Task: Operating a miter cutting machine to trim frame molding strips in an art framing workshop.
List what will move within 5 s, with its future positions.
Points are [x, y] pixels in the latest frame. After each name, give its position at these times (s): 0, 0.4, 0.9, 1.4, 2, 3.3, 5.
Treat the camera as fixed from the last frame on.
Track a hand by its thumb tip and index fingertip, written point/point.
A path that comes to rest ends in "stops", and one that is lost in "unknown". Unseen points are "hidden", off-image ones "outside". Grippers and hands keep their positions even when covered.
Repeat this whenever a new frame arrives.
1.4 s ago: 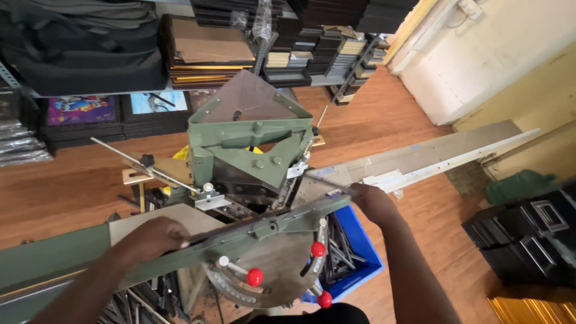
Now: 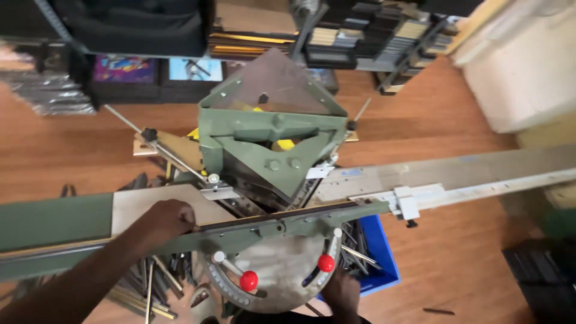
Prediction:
long black and gold molding strip: [176, 231] [171, 231] [165, 230] [144, 232] [133, 235] [129, 243] [186, 224]
lever with red ball knob: [340, 292] [345, 280] [343, 280] [351, 264] [306, 313] outside [302, 313]
green triangular cutter head: [277, 144] [274, 149] [274, 148] [277, 149] [280, 131] [266, 128] [266, 128]
short black and gold molding piece: hidden hidden hidden [323, 203] [323, 203] [341, 203] hidden
right hand: [322, 275]/[332, 271] [328, 270]/[335, 267] [329, 267]/[338, 267] [333, 257]/[337, 245] [316, 288]/[333, 263] [372, 206]/[373, 196] [295, 312]/[305, 307]

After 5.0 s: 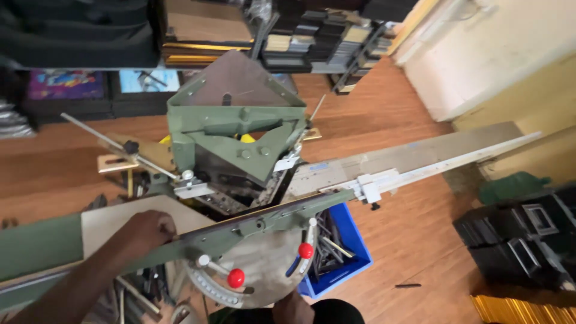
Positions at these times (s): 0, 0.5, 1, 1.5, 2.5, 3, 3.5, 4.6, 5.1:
long black and gold molding strip: [171, 239] [156, 250] [149, 249] [163, 248] [156, 247] [152, 252] [153, 249] [116, 268] [107, 259]
lever with red ball knob: [292, 310] [324, 278] [324, 274] [330, 278] [328, 261] [323, 276] [328, 260] [298, 319] [298, 319]
green triangular cutter head: [243, 135] [252, 153] [247, 155] [263, 153] [251, 157] [247, 155] [253, 157] [234, 145] [234, 145]
short black and gold molding piece: hidden hidden hidden hidden hidden hidden hidden [301, 210] [313, 202]
left hand: [170, 238]/[170, 239] [174, 240]/[171, 242] [178, 243]/[170, 242] [171, 242]/[173, 242] [174, 240]/[177, 241] [177, 242]/[176, 241] [176, 239]/[177, 241] [180, 243]/[178, 240] [125, 253]/[131, 250]
right hand: [283, 316]/[292, 309] [309, 277]/[315, 273] [311, 272]/[317, 268] [316, 275]/[322, 274] [315, 264]/[320, 259] [311, 270]/[316, 267] [316, 262]/[320, 251] [344, 236]/[343, 229] [332, 205]/[328, 198]

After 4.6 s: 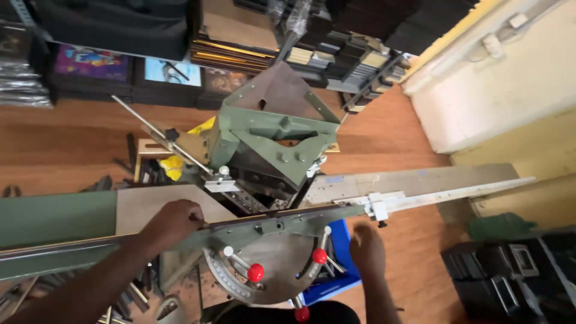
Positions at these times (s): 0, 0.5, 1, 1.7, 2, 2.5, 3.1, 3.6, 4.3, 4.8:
long black and gold molding strip: [140, 237] [132, 227] [177, 225] [173, 230] [172, 225] [165, 229] [167, 230] [145, 233] [126, 237] [118, 238]
lever with red ball knob: [301, 314] [301, 314] [301, 314] [294, 304] [327, 278] [327, 279] [334, 265] [336, 272] [307, 311] [307, 311]
green triangular cutter head: [282, 140] [282, 140] [282, 140] [282, 140] [292, 143] [284, 152] [286, 154] [278, 160] [280, 144] [280, 144]
short black and gold molding piece: [313, 209] [326, 203] [386, 274] hidden hidden hidden hidden hidden hidden hidden
short black and gold molding piece: hidden hidden hidden hidden hidden hidden hidden [307, 220] [310, 211] [397, 203]
left hand: [201, 222]/[198, 219] [150, 223]/[154, 222] [243, 204]/[246, 207] [175, 227]/[175, 226] [180, 224]/[183, 224] [181, 226]/[182, 226] [181, 226]/[182, 227] [181, 227]/[183, 229] [199, 214]/[188, 217] [196, 215]/[184, 220]
right hand: [351, 239]/[351, 232] [348, 207]/[345, 200] [361, 282]/[360, 276] [307, 287]/[313, 273] [307, 280]/[310, 272] [307, 278]/[313, 272] [315, 266]/[320, 257] [315, 272]/[322, 265] [344, 221]/[335, 202] [359, 221]/[364, 218]

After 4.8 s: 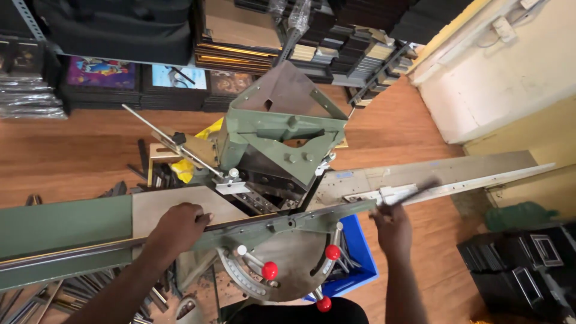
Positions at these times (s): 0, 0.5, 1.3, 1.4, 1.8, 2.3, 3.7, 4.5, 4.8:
long black and gold molding strip: [140, 241] [146, 240] [188, 237] [189, 236] [191, 230] [189, 228] [183, 227] [143, 236] [131, 239]
lever with red ball knob: [324, 304] [324, 304] [325, 308] [321, 308] [343, 285] [341, 279] [346, 259] [323, 301] [322, 307]
short black and gold molding piece: [410, 194] [371, 249] hidden hidden hidden hidden hidden hidden hidden
left hand: [211, 216]/[200, 221] [152, 234]/[153, 236] [182, 234]/[186, 234] [192, 235]/[192, 234] [198, 226]/[200, 227] [195, 225]/[196, 226] [194, 228]/[193, 227] [214, 215]/[202, 217] [212, 217]/[203, 217]
right hand: [373, 214]/[378, 211] [374, 263]/[383, 273] [309, 291]/[319, 282] [305, 288]/[313, 280] [326, 278]/[335, 276] [324, 269]/[333, 268] [332, 258]/[335, 252] [304, 295]/[307, 273] [363, 228]/[359, 217]

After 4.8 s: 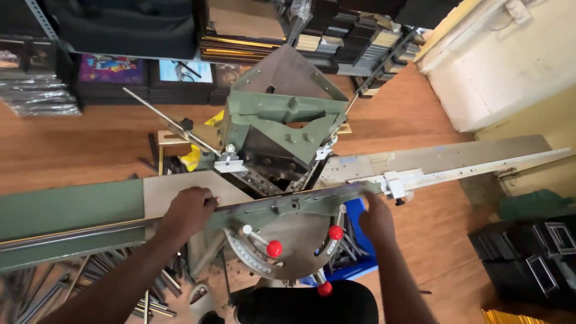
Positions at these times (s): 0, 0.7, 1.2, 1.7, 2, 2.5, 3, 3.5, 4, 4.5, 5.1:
long black and gold molding strip: [144, 223] [143, 224] [191, 212] [196, 223] [194, 219] [194, 220] [188, 219] [170, 218] [158, 222] stops
lever with red ball knob: [325, 288] [325, 288] [325, 288] [321, 295] [330, 285] [343, 263] [346, 263] [349, 246] [324, 286] [335, 288] [335, 288]
green triangular cutter head: [291, 121] [291, 121] [291, 121] [291, 121] [287, 130] [283, 141] [287, 139] [283, 142] [281, 133] [292, 125] [292, 125]
short black and gold molding piece: [328, 188] [381, 175] [385, 236] hidden hidden hidden hidden hidden hidden hidden hidden
short black and gold molding piece: hidden hidden hidden hidden hidden hidden hidden [318, 195] [318, 195] [328, 194] [415, 184]
left hand: [218, 202]/[210, 203] [191, 212]/[193, 211] [250, 197]/[257, 193] [202, 218]/[205, 217] [205, 217]/[206, 216] [202, 215]/[199, 216] [203, 212]/[202, 213] [204, 210]/[203, 212] [205, 215]/[203, 215] [210, 215]/[208, 213] [208, 212]/[211, 209]
right hand: [365, 210]/[361, 200] [379, 185]/[380, 178] [377, 251]/[387, 250] [299, 293]/[306, 262] [309, 274]/[325, 271] [329, 257]/[335, 257] [330, 254]/[338, 255] [331, 240]/[336, 234] [320, 258]/[327, 251] [360, 210]/[359, 197] [388, 200]/[391, 197]

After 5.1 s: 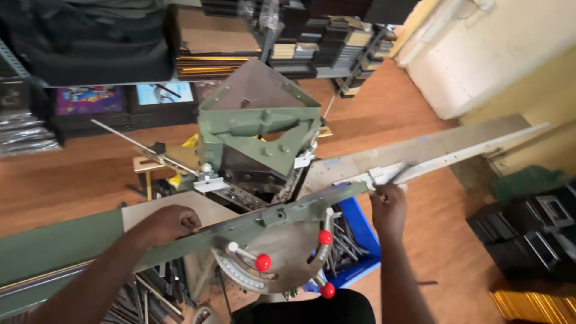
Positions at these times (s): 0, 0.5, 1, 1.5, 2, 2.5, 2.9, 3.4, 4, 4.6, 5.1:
long black and gold molding strip: [140, 251] [177, 239] [180, 243] [176, 243] [168, 243] [166, 243] [146, 249] [138, 252] [139, 255] [141, 250] [190, 242]
lever with red ball knob: [328, 291] [328, 291] [333, 299] [325, 288] [336, 259] [336, 261] [338, 245] [321, 292] [313, 305] stops
green triangular cutter head: [265, 134] [265, 134] [265, 134] [258, 140] [257, 153] [260, 151] [257, 156] [256, 149] [260, 135] stops
short black and gold molding piece: [394, 178] [379, 241] hidden hidden hidden hidden hidden hidden hidden hidden hidden
short black and gold molding piece: hidden hidden hidden hidden hidden hidden [304, 203] [304, 203] [312, 197] [337, 218] [356, 234]
left hand: [194, 233]/[197, 229] [244, 202]/[248, 207] [156, 248]/[159, 245] [190, 237]/[191, 237] [194, 235]/[187, 235] [197, 235]/[187, 234] [193, 233]/[186, 232] [197, 234]/[191, 234] [204, 220]/[193, 229] [154, 239]/[152, 236] [205, 229]/[205, 228]
right hand: [371, 197]/[373, 194] [377, 247]/[382, 252] [313, 299]/[320, 286] [307, 288]/[309, 268] [320, 256]/[326, 252] [320, 257]/[326, 251] [322, 244]/[328, 240] [318, 266]/[326, 263] [347, 209]/[340, 193] [369, 206]/[371, 216] [368, 241]/[366, 248]

